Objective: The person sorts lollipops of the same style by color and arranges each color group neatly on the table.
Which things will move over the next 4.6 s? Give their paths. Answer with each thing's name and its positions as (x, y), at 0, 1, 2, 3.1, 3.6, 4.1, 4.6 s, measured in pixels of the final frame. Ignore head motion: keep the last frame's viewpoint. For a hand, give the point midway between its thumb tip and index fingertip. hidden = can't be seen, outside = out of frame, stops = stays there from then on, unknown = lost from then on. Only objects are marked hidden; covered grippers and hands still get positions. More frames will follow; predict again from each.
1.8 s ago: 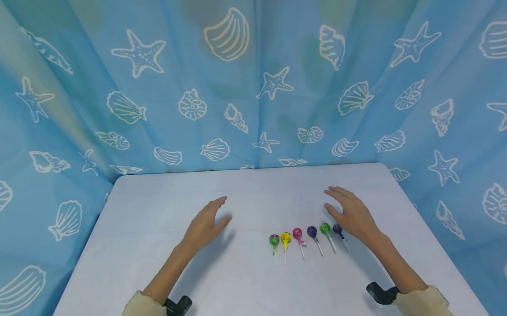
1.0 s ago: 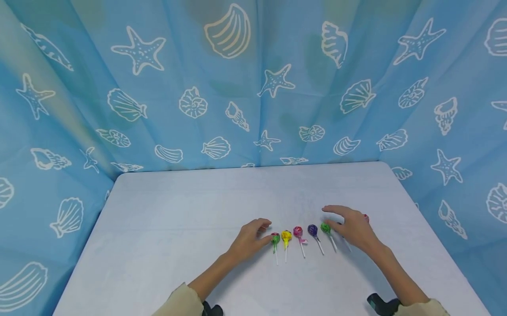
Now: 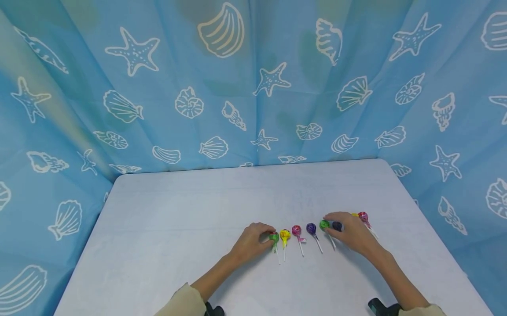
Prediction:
green lollipop with red patch: (274, 239) (240, 218) (216, 201) stops
green lollipop: (324, 226) (323, 226) (320, 211) (264, 194) (241, 197) (227, 198) (226, 198)
left hand: (278, 233) (244, 213) (221, 197) stops
right hand: (326, 222) (324, 222) (320, 208) (267, 192) (245, 194) (232, 195) (231, 195)

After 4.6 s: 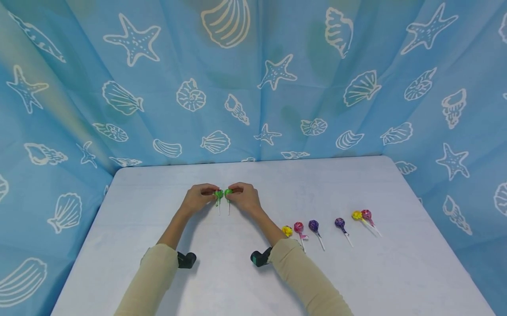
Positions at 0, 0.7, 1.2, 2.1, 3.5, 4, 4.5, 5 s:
left hand: (223, 191) (223, 191) (223, 190) (238, 193) (291, 223) (292, 226) (290, 226) (284, 224)
right hand: (233, 191) (233, 191) (233, 190) (257, 186) (334, 204) (355, 206) (358, 212) (357, 214)

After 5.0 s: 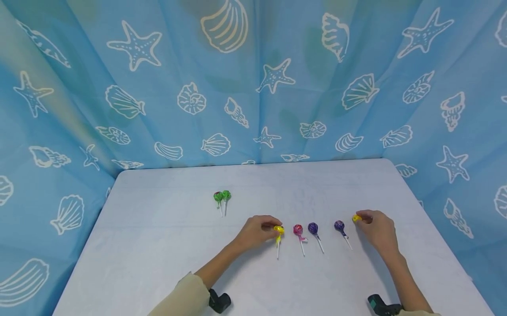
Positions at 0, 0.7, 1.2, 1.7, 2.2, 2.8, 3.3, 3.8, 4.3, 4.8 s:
yellow lollipop with long wrapper: (280, 232) (235, 224) (219, 226) stops
yellow lollipop: (356, 219) (355, 220) (354, 220) (353, 219) (327, 207) (282, 203) (250, 216) (234, 222) (227, 223) (226, 222)
left hand: (283, 226) (241, 220) (225, 222) stops
right hand: (357, 216) (355, 216) (354, 218) (353, 215) (329, 205) (285, 200) (255, 212) (239, 217) (231, 217) (231, 218)

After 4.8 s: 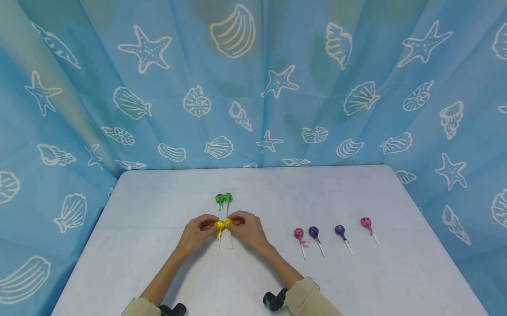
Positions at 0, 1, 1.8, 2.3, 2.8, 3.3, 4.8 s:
left hand: (225, 221) (222, 218) (241, 210) (272, 216) (291, 220) (299, 224) (298, 231)
right hand: (233, 219) (238, 217) (272, 204) (310, 202) (339, 202) (357, 204) (364, 217)

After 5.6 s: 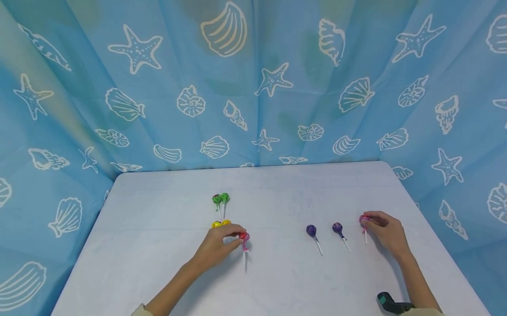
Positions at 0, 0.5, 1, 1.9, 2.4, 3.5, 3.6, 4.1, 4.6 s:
pink lollipop with flared wrapper: (244, 238) (218, 256) stops
pink lollipop: (364, 221) (365, 218) (341, 212) (263, 241) (241, 255) (232, 252) (232, 252) (229, 253) (228, 254)
left hand: (250, 235) (225, 252) (221, 254) (223, 253) (222, 252) (222, 251) (222, 250) stops
right hand: (363, 214) (365, 212) (340, 208) (265, 237) (245, 248) (235, 246) stops

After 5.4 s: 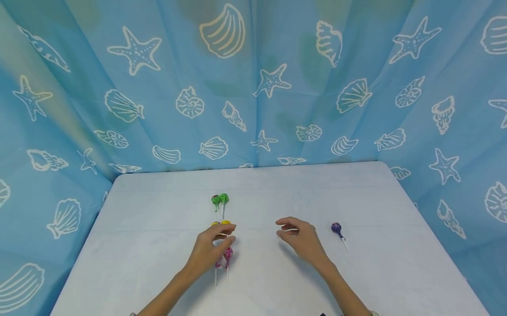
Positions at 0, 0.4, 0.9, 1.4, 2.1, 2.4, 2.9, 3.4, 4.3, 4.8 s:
purple lollipop: (310, 231) (310, 231) (310, 231) (310, 231) (310, 231) (310, 231) (311, 231) (311, 232) (275, 207) (248, 195)
left hand: (240, 231) (262, 222) (286, 221) (300, 223) (308, 226) (312, 227) (313, 227) (312, 228) (279, 204) (252, 192)
right hand: (280, 225) (311, 218) (338, 213) (346, 217) (339, 219) (337, 222) stops

